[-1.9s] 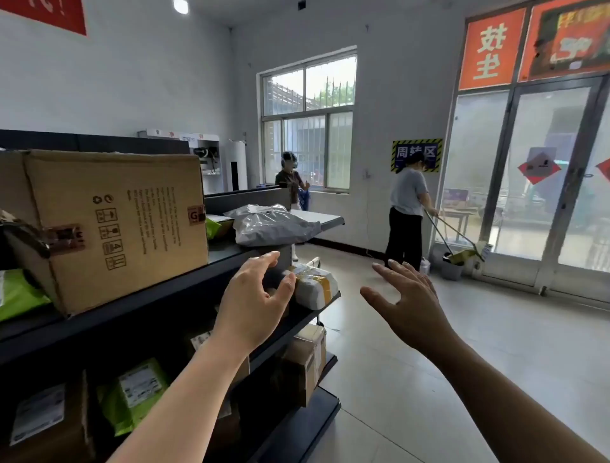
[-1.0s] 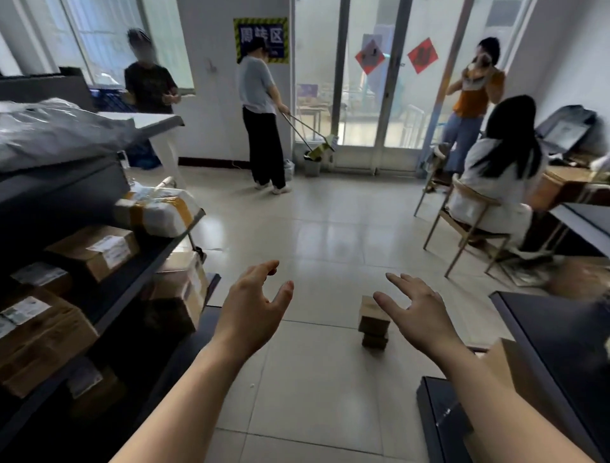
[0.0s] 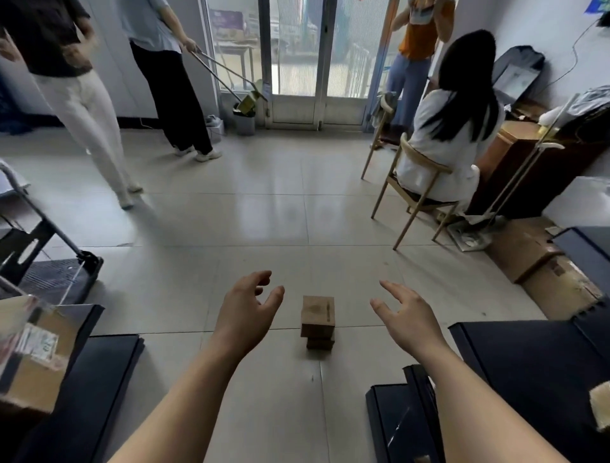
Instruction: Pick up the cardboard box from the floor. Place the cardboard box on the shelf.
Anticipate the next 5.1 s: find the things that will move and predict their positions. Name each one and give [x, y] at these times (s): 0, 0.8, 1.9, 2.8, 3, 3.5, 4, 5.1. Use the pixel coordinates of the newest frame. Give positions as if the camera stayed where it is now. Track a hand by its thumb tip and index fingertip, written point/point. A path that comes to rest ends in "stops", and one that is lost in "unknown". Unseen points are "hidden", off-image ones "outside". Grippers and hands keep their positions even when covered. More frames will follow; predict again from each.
brown cardboard LED bulb box: [317, 317] [317, 317] [318, 314] [318, 306] [319, 299] [324, 273] [328, 234] [322, 165]
left hand: [281, 284]/[270, 266] [293, 232]/[291, 229] [305, 305]/[304, 301] [309, 300]/[308, 289] [310, 293]/[310, 283] [314, 265]/[316, 255] [317, 223]/[319, 212] [306, 149]/[308, 132]
right hand: [371, 297]/[379, 279] [344, 245]/[350, 241] [329, 309]/[335, 304] [328, 302]/[334, 292] [329, 293]/[333, 284] [335, 266]/[338, 257] [340, 222]/[342, 212] [337, 143]/[339, 130]

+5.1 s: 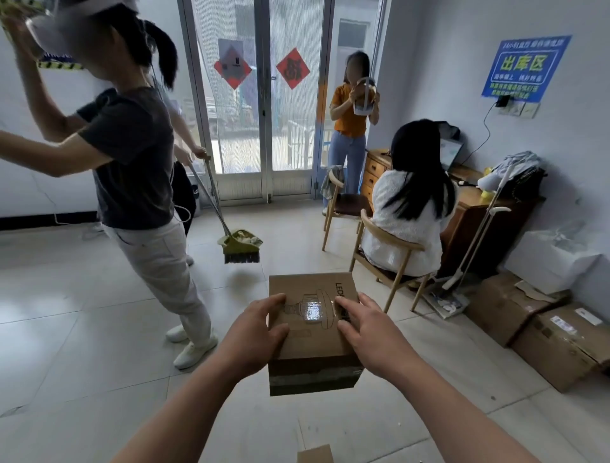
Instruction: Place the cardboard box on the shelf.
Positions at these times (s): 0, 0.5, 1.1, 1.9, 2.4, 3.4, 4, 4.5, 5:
brown cardboard LED bulb box: [314, 332] [311, 327] [316, 348] [298, 373] [274, 379] [271, 336] [281, 336] [294, 352] [293, 357]
left hand: [288, 323]/[286, 290] [287, 314]/[267, 261] [283, 316]/[271, 291] [259, 346]/[260, 320] [247, 366]/[237, 345] [261, 327]/[224, 304] [261, 328]/[250, 312] [254, 389]/[235, 294] [262, 346]/[250, 328]
right hand: [339, 316]/[334, 288] [335, 342]/[349, 264] [341, 355]/[340, 290] [323, 350]/[321, 322] [317, 347]/[302, 320] [271, 332]/[287, 289] [296, 328]/[322, 288] [317, 345]/[343, 293] [338, 344]/[344, 335]

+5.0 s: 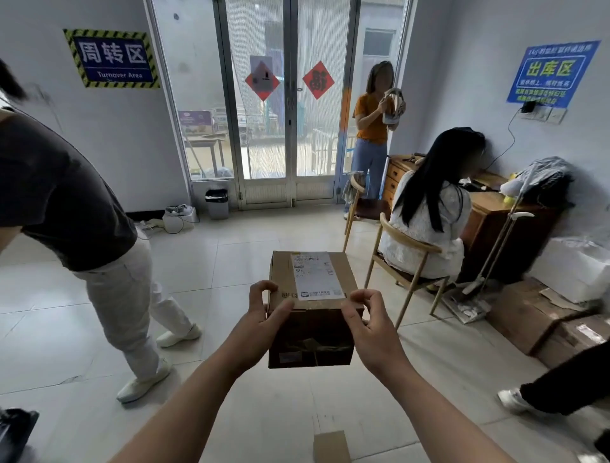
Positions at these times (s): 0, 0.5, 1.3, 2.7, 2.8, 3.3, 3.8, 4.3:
brown cardboard LED bulb box: [312, 308] [311, 309] [298, 326] outside outside hidden hidden hidden
left hand: [289, 298]/[280, 288] [286, 315]/[272, 279] [273, 348]/[257, 307] outside outside unknown
right hand: [344, 300]/[349, 295] [345, 311]/[352, 282] [325, 339]/[323, 309] outside outside unknown

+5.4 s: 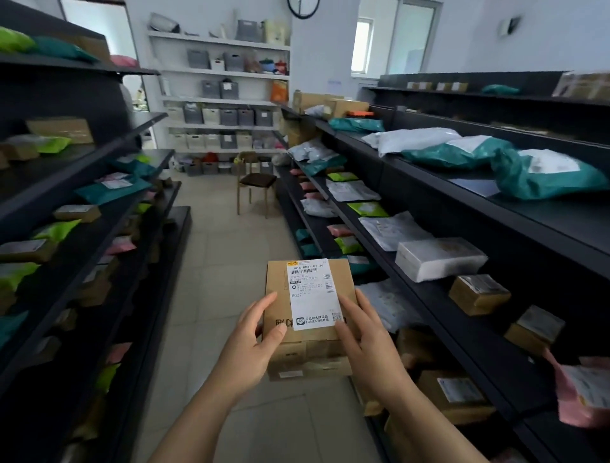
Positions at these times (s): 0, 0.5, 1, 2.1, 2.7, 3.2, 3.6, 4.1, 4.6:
brown cardboard LED bulb box: [310, 318] [252, 268] [205, 210] [227, 162] [224, 151] [218, 141] [217, 137] [218, 133] [208, 129]
left hand: [283, 326]/[278, 291] [232, 271]/[224, 249] [189, 210]/[186, 195] [217, 163]/[212, 154] [216, 151]/[212, 145] [211, 141]/[207, 136] [210, 138]/[206, 133] [212, 134]/[207, 130] [203, 130]/[198, 126]
right hand: [336, 316]/[331, 286] [270, 261]/[266, 242] [221, 206]/[221, 193] [236, 159]/[234, 151] [232, 148]/[231, 141] [225, 138]/[224, 132] [223, 134]/[221, 129] [224, 130]/[221, 125] [214, 127]/[211, 122]

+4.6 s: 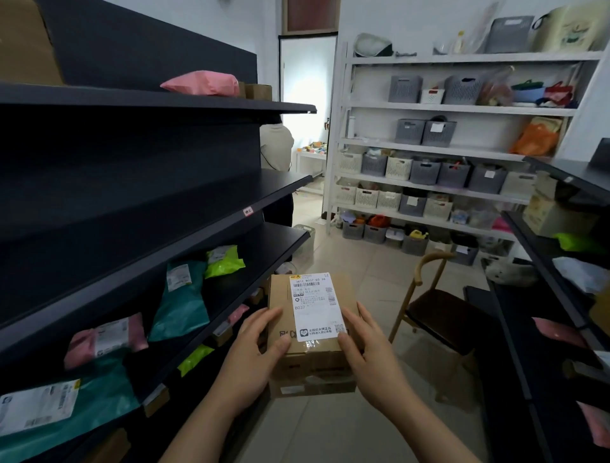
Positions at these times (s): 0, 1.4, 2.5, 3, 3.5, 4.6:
brown cardboard LED bulb box: [312, 332] [307, 203] [241, 168] [229, 171] [226, 174] [243, 164]
left hand: [288, 335]/[282, 304] [300, 197]/[292, 185] [235, 157]/[223, 149] [220, 156]/[205, 152] [211, 157]/[200, 156] [218, 152]/[202, 142]
right hand: [338, 329]/[338, 298] [325, 191]/[320, 179] [254, 153]/[249, 148] [235, 153]/[227, 149] [227, 152]/[219, 152] [225, 150]/[213, 139]

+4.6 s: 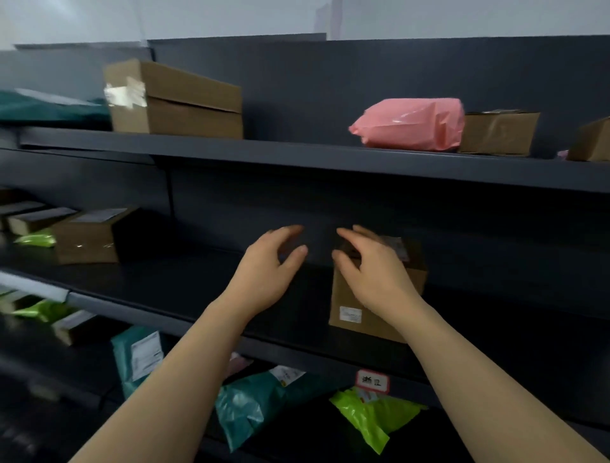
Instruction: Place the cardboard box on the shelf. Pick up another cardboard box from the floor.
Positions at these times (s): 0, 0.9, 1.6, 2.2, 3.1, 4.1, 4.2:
left hand: [305, 245]/[301, 220] outside outside outside outside outside outside
right hand: [333, 248]/[337, 221] outside outside outside outside outside outside

